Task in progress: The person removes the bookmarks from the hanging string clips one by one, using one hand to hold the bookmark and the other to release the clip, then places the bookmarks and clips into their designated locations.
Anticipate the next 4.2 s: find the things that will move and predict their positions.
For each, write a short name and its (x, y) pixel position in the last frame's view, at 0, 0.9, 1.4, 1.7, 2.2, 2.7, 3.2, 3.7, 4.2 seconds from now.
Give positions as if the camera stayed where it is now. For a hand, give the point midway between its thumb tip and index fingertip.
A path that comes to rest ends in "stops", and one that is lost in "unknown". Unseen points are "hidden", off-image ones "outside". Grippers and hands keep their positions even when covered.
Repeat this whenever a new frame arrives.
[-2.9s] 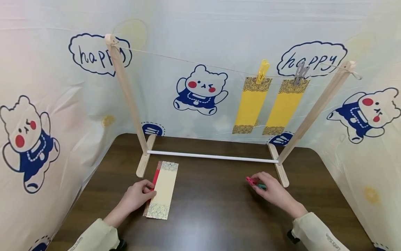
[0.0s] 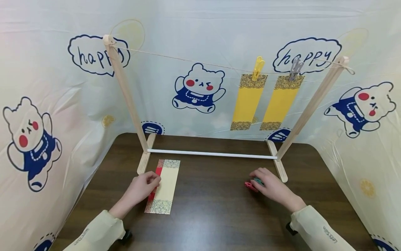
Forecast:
left hand: (154, 181) (179, 156) (189, 149) (196, 144) (205, 133) (215, 124) (224, 117) (230, 112) (231, 112)
right hand: (245, 180) (247, 162) (252, 149) (254, 139) (257, 121) (262, 98) (262, 70) (254, 57) (253, 56)

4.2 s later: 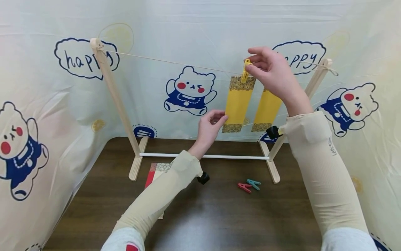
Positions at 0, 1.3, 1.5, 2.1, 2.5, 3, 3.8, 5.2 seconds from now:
yellow bookmark with patterned ends: (238, 105) (237, 105) (235, 106) (233, 111) (230, 118) (229, 127) (221, 141) (209, 160)
yellow clothespin: (246, 70) (246, 68) (246, 66) (249, 61) (253, 66) (257, 82) (254, 108) (250, 130)
left hand: (222, 114) (219, 116) (219, 117) (216, 121) (213, 129) (211, 137) (204, 149) (194, 169)
right hand: (241, 59) (242, 61) (242, 60) (246, 54) (250, 60) (255, 78) (251, 104) (247, 129)

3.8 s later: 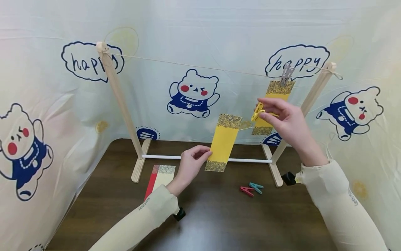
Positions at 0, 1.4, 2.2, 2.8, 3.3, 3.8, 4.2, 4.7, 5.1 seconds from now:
yellow bookmark with patterned ends: (223, 144) (212, 162) (206, 169) (200, 173) (190, 178) (181, 181) (176, 183) (171, 185) (169, 188)
yellow clothespin: (257, 112) (252, 133) (247, 150) (246, 159) (247, 164) (246, 174) (245, 178) (244, 182) (243, 183)
left hand: (207, 152) (196, 171) (191, 178) (184, 182) (176, 187) (167, 189) (161, 191) (157, 192) (155, 193)
right hand: (254, 108) (250, 133) (245, 150) (244, 162) (243, 168) (242, 175) (240, 179) (240, 183) (238, 184)

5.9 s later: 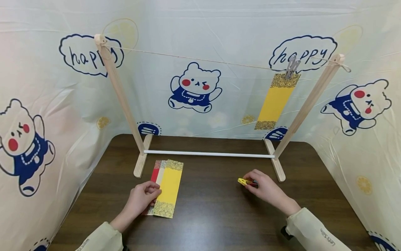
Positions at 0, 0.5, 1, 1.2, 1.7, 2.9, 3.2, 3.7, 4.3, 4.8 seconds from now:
yellow bookmark with patterned ends: (169, 188) (168, 189) (168, 189) (168, 188) (168, 188) (167, 177) stops
yellow clothespin: (243, 182) (242, 186) (242, 187) (243, 188) (243, 189) (247, 194) stops
left hand: (154, 191) (153, 193) (153, 192) (153, 191) (153, 191) (156, 187) (163, 184) (178, 178) (196, 159) (213, 142)
right hand: (238, 184) (238, 188) (238, 190) (239, 190) (239, 191) (241, 188) (244, 179) (250, 166) (260, 151) (272, 132)

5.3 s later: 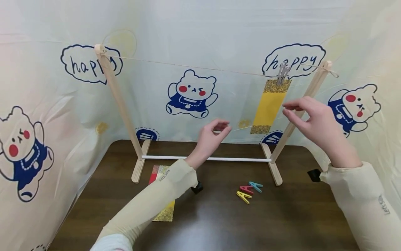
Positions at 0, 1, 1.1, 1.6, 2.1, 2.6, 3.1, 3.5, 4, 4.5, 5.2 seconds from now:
yellow bookmark with patterned ends: (271, 107) (271, 107) (271, 107) (271, 108) (272, 109) (270, 107) (268, 108) (264, 109) (259, 118) (253, 126) (239, 141)
gray clothespin: (283, 74) (283, 74) (283, 74) (282, 74) (283, 74) (280, 72) (279, 69) (278, 66) (279, 75) (281, 90) (269, 115)
left hand: (225, 126) (246, 118) (248, 118) (254, 118) (253, 118) (252, 117) (249, 117) (245, 118) (239, 125) (234, 135) (221, 149)
right hand: (279, 110) (292, 69) (290, 65) (278, 65) (278, 65) (276, 65) (275, 60) (274, 56) (277, 66) (278, 85) (266, 114)

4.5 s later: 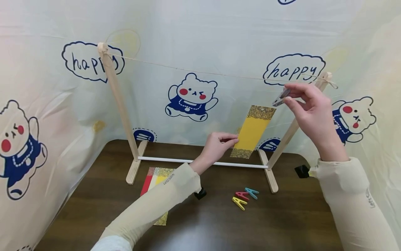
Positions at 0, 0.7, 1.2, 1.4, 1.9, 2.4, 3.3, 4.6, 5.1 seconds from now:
yellow bookmark with patterned ends: (253, 132) (238, 146) (229, 152) (226, 155) (219, 162) (211, 168) (193, 179) (166, 192) (164, 193)
gray clothespin: (281, 98) (269, 121) (263, 130) (261, 132) (257, 143) (250, 151) (242, 163) (231, 184) (230, 186)
left hand: (234, 139) (220, 153) (211, 159) (209, 163) (202, 170) (194, 176) (177, 186) (153, 194) (150, 195)
right hand: (280, 93) (266, 120) (260, 128) (257, 132) (250, 143) (246, 150) (238, 163) (230, 185) (228, 188)

